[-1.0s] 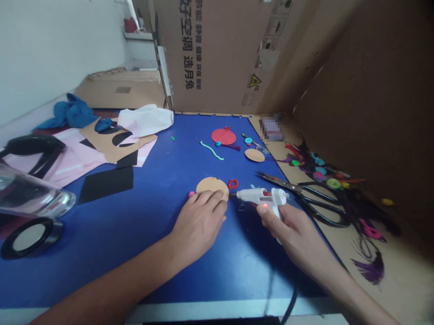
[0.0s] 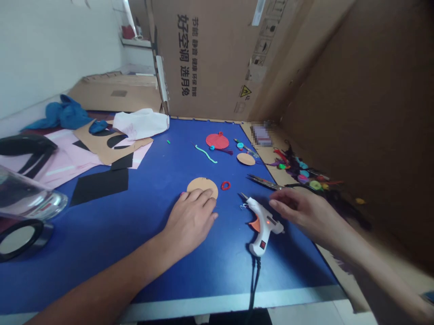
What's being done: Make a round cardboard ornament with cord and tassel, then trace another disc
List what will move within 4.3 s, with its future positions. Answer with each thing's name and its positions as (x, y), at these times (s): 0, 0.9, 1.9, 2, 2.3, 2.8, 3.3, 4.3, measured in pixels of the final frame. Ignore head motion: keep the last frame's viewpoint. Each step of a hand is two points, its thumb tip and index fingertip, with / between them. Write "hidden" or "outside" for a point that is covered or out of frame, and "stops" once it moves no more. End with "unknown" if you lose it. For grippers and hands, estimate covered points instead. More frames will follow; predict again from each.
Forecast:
red cord loop: (225, 186) (228, 184) (218, 187) stops
left hand: (214, 213)/(216, 204) (195, 192)/(197, 187) (214, 218)/(215, 214) (215, 219)/(216, 213) (213, 218)/(214, 215) (212, 216)/(214, 212) (210, 215)/(215, 209) (210, 209)/(215, 204)
right hand: (270, 200)/(269, 201) (233, 176)/(231, 180) (226, 184)/(225, 187) stops

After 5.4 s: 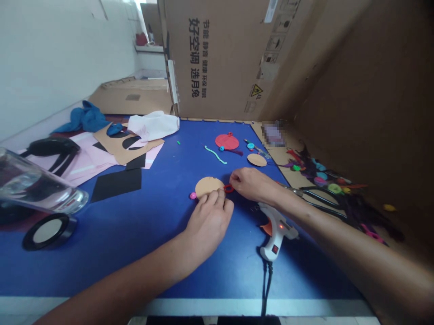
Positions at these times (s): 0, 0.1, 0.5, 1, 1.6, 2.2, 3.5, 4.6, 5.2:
left hand: (222, 210)/(225, 205) (222, 210)/(225, 205) (221, 210)/(224, 205) (221, 210)/(225, 203) (221, 210)/(225, 201) (220, 210)/(225, 201) (220, 210)/(225, 203) (198, 187)/(205, 184) (199, 179)/(205, 174)
right hand: (235, 181)/(232, 187) (238, 181)/(233, 184) (256, 176)/(248, 178) (243, 186)/(224, 188) (245, 187)/(226, 191) (239, 192)/(227, 194) (245, 183)/(230, 185) (247, 182)/(239, 180) (223, 191)/(226, 184)

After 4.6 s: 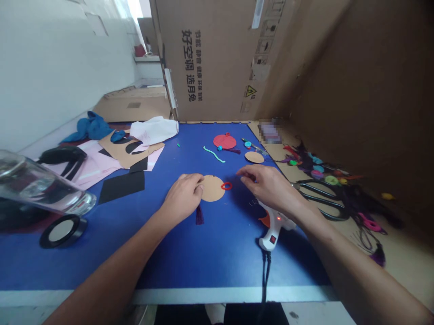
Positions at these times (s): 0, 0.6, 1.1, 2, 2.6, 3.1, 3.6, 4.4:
red cord loop: (227, 186) (222, 183) (216, 182) (211, 169) (202, 138) (210, 140) (199, 149) (195, 156)
round cardboard ornament with pink bead and tassel: (212, 188) (210, 190) (203, 188) (204, 181) (197, 160) (208, 163) (207, 175) (204, 182)
left hand: (198, 185)/(205, 182) (199, 178)/(204, 173) (193, 177)/(196, 171) (207, 195)/(208, 187) (195, 163)/(196, 168) (208, 171)/(210, 172) (191, 142)/(204, 147) (190, 156)/(202, 157)
right hand: (244, 178)/(236, 177) (219, 185)/(222, 179) (218, 182)/(223, 174) (209, 175)/(213, 167) (232, 146)/(234, 142) (220, 160)/(221, 168) (218, 163)/(219, 173) (214, 168)/(217, 178)

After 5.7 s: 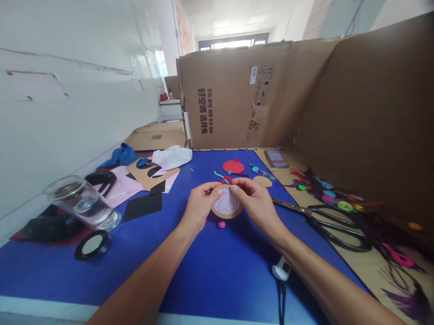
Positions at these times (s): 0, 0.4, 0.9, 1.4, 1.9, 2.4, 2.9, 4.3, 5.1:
round cardboard ornament with pink bead and tassel: (226, 201) (226, 203) (226, 204) (226, 207) (225, 209) stops
left hand: (226, 189)/(224, 186) (226, 190)/(224, 187) (227, 191)/(225, 191) (225, 190)/(225, 195) (225, 192)/(225, 196) (225, 192)/(225, 199) (224, 191)/(224, 197) (225, 192)/(224, 197) (225, 193)/(224, 201)
right hand: (230, 186)/(230, 184) (229, 186)/(229, 189) (228, 188)/(229, 192) (230, 190)/(229, 195) (229, 192)/(230, 198) stops

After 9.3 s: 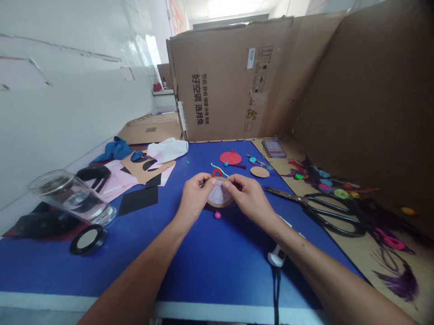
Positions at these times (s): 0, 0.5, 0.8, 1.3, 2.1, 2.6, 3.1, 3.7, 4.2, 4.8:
round cardboard ornament with pink bead and tassel: (218, 193) (218, 192) (216, 197) (217, 194) (221, 198) (221, 198) (221, 196) (220, 189) (224, 181) (223, 192)
left hand: (217, 180)/(214, 181) (217, 175)/(215, 174) (212, 172)/(215, 174) (218, 179)/(216, 181) (222, 184)/(220, 186) (223, 183)/(221, 187) (223, 184)/(218, 187) (225, 178)/(222, 183) (216, 178)/(213, 182) (221, 179)/(218, 184)
right hand: (224, 182)/(224, 190) (223, 182)/(224, 189) (220, 184)/(224, 193) (222, 184)/(221, 187) (223, 183)/(223, 188) (224, 183)/(225, 189) (223, 182)/(223, 187) (227, 183)/(223, 186) (235, 175)/(232, 167) (231, 179)/(229, 186)

